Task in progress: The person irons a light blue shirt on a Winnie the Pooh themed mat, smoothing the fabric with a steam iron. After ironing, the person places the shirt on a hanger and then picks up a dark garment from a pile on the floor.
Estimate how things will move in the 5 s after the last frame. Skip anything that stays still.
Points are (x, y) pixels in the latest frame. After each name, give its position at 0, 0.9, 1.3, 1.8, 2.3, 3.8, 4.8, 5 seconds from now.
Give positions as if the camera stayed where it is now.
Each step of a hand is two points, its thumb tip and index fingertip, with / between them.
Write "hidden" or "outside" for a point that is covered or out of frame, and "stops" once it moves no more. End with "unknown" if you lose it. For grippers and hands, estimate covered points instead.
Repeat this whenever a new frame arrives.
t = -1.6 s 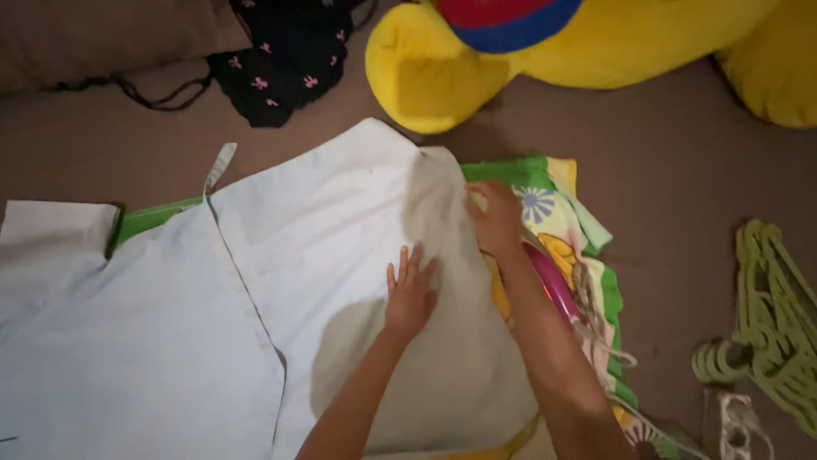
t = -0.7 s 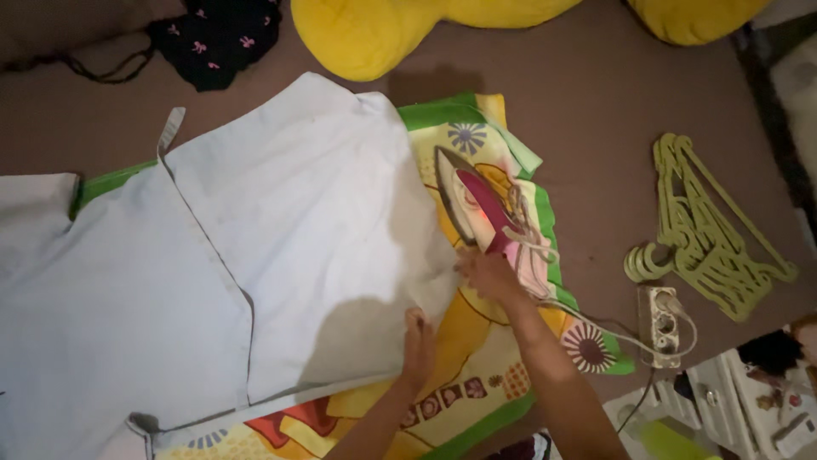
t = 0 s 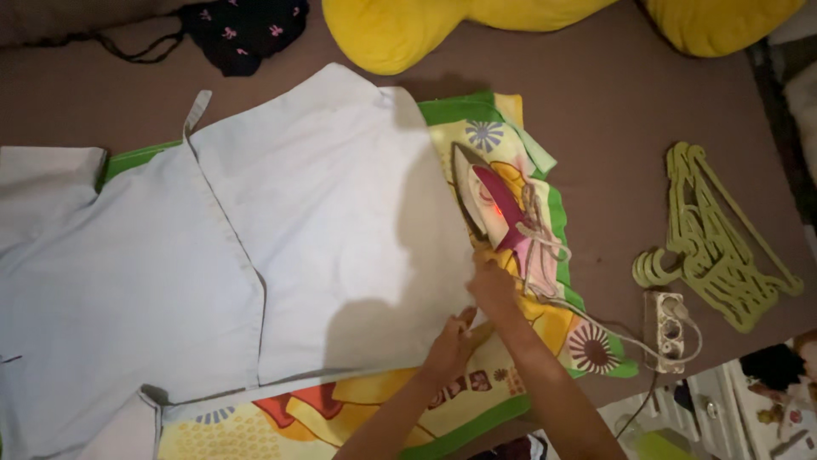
pink and white steam iron: (489, 202) (472, 160) (392, 274) (417, 285) (364, 299) (384, 276) (256, 354) (249, 335)
light blue shirt: (227, 262) (230, 264) (230, 264) (208, 268) (200, 285) (200, 285) (200, 285) (208, 282)
left hand: (470, 333)/(469, 328) (338, 273)/(335, 262) (277, 288)/(275, 275) (290, 317)/(297, 300) (300, 336)/(293, 324) (338, 328)/(323, 302) (193, 355)/(178, 357) (174, 361)/(166, 366)
right hand: (473, 283)/(479, 257) (457, 185)/(451, 153) (381, 280)/(375, 258) (416, 271)/(426, 251) (359, 287)/(362, 272) (384, 262)/(392, 238) (258, 348)/(254, 328) (256, 315)/(258, 300)

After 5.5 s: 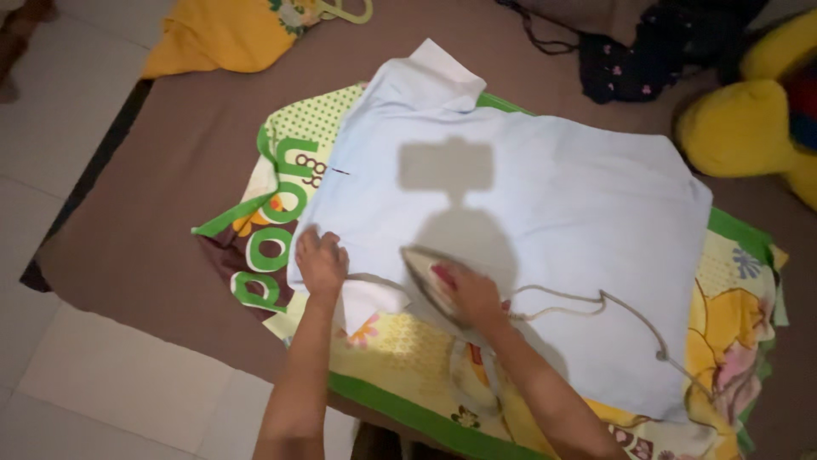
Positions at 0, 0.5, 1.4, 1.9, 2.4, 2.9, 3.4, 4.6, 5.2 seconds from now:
pink and white steam iron: (443, 285) (398, 251) (460, 231) (417, 204) (418, 181) (465, 172) (533, 213) (555, 278) (651, 276)
left hand: (341, 250)/(335, 238) (307, 220)/(300, 223) (325, 204)/(310, 198) (339, 150)/(338, 152) (337, 153)/(338, 153) (359, 147)/(342, 131) (434, 221)/(425, 191) (500, 242)/(500, 217) (516, 236)/(510, 206)
right hand: (442, 280)/(444, 261) (390, 249)/(394, 231) (454, 226)/(460, 206) (412, 202)/(418, 183) (415, 178)/(419, 159) (462, 161)/(469, 148) (533, 200)/(540, 191) (561, 269)/(564, 261) (654, 259)/(661, 252)

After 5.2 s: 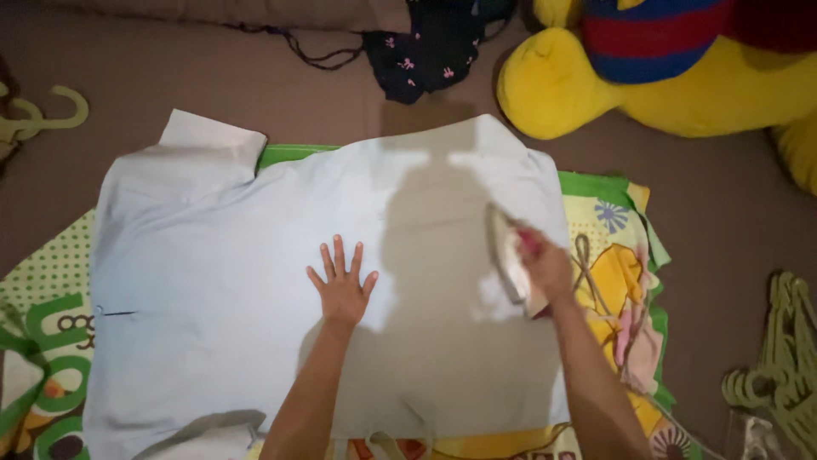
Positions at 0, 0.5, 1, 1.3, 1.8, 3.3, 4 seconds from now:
pink and white steam iron: (520, 259) (480, 208) (385, 248) (347, 217) (295, 219) (203, 221) (298, 235)
light blue shirt: (329, 294) (329, 294) (329, 294) (329, 294) (306, 276) (311, 265) (318, 272)
left hand: (375, 271)/(357, 242) (367, 268)/(358, 243) (283, 245)/(268, 221) (230, 237)/(213, 214) (141, 217)/(109, 204) (145, 233)/(146, 245) (140, 246)/(137, 256)
right hand: (515, 243)/(521, 231) (477, 195)/(482, 181) (375, 255)/(372, 237) (331, 224)/(329, 205) (280, 225)/(275, 202) (189, 225)/(189, 201) (294, 236)/(300, 215)

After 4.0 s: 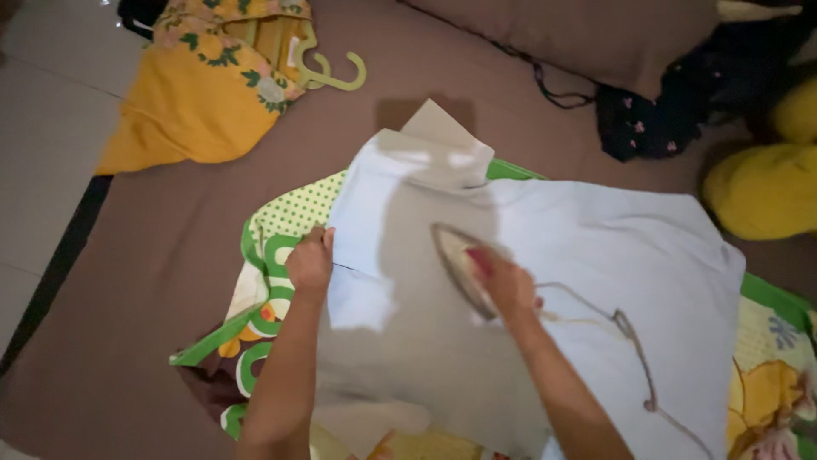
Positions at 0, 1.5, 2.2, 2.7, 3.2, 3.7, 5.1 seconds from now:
pink and white steam iron: (474, 268) (549, 245) (626, 290) (695, 334) (599, 309) (625, 290) (719, 425)
light blue shirt: (511, 317) (505, 334) stops
left hand: (331, 230)/(321, 237) (450, 291)/(435, 257) (523, 319)/(519, 289) (524, 320)/(522, 292) (525, 316)/(526, 292) (540, 324)/(539, 295) (514, 409)/(517, 376)
right hand: (471, 268)/(481, 250) (545, 236)/(556, 221) (626, 278)/(638, 271) (696, 318)/(711, 313) (588, 311)/(593, 286) (625, 284)/(636, 274) (722, 414)/(736, 409)

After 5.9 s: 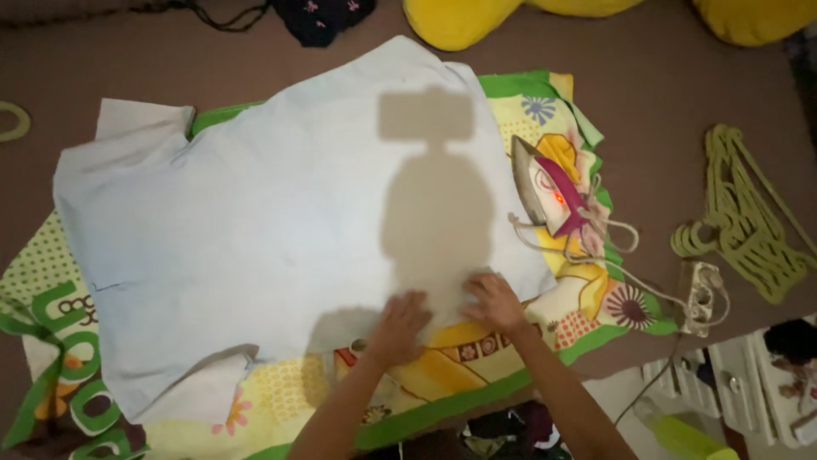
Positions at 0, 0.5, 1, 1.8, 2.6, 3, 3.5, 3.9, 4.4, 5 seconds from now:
pink and white steam iron: (546, 188) (546, 188) (546, 188) (546, 188) (546, 188) (546, 188) (546, 169) (453, 186) (464, 155) (429, 172)
light blue shirt: (304, 227) (305, 232) (304, 263) (309, 242) (299, 233) (305, 251) stops
left hand: (422, 343)/(429, 311) (411, 329)/(406, 307) (397, 352)/(396, 335) (380, 189)/(379, 179) (329, 146)/(317, 141) (353, 153)/(352, 130) (382, 216)/(363, 188) (377, 218)/(357, 191) (382, 215)/(361, 187) (373, 214)/(359, 184)
right hand: (468, 309)/(468, 289) (491, 290)/(487, 274) (472, 327)/(481, 325) (477, 129)/(461, 114) (450, 112)/(451, 86) (505, 136)/(510, 118) (547, 165)/(559, 146) (446, 181)/(445, 167) (460, 151)/(460, 138) (427, 162)/(427, 149)

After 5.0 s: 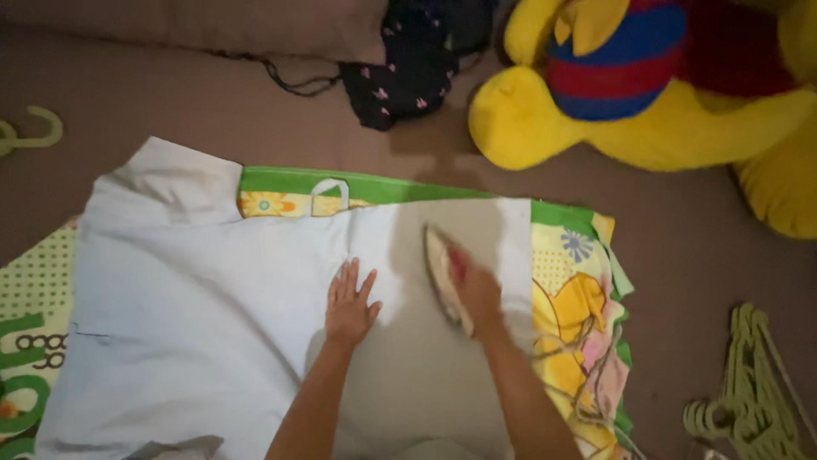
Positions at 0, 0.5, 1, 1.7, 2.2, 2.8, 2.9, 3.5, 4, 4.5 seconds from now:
pink and white steam iron: (452, 277) (415, 237) (403, 245) (383, 263) (344, 253) (313, 247) (322, 239) (342, 226) (345, 249) (273, 232)
light blue shirt: (304, 341) (304, 341) (304, 341) (311, 328) (301, 324) (310, 316) (312, 313) (300, 313) (286, 319) (293, 311)
left hand: (381, 302)/(374, 268) (348, 304)/(338, 269) (208, 264)/(192, 248) (259, 211)/(246, 199) (129, 240)/(87, 228) (96, 253)/(86, 255) (90, 254)/(81, 255) (83, 247)/(74, 246) (106, 239)/(55, 239) (83, 233)/(74, 234)
right hand: (451, 264)/(453, 249) (410, 222)/(417, 208) (403, 231)/(409, 215) (379, 253)/(382, 234) (335, 254)/(335, 233) (306, 249)/(309, 224) (315, 240)/(320, 215) (337, 222)/(349, 205) (338, 248)/(343, 224) (266, 242)/(270, 219)

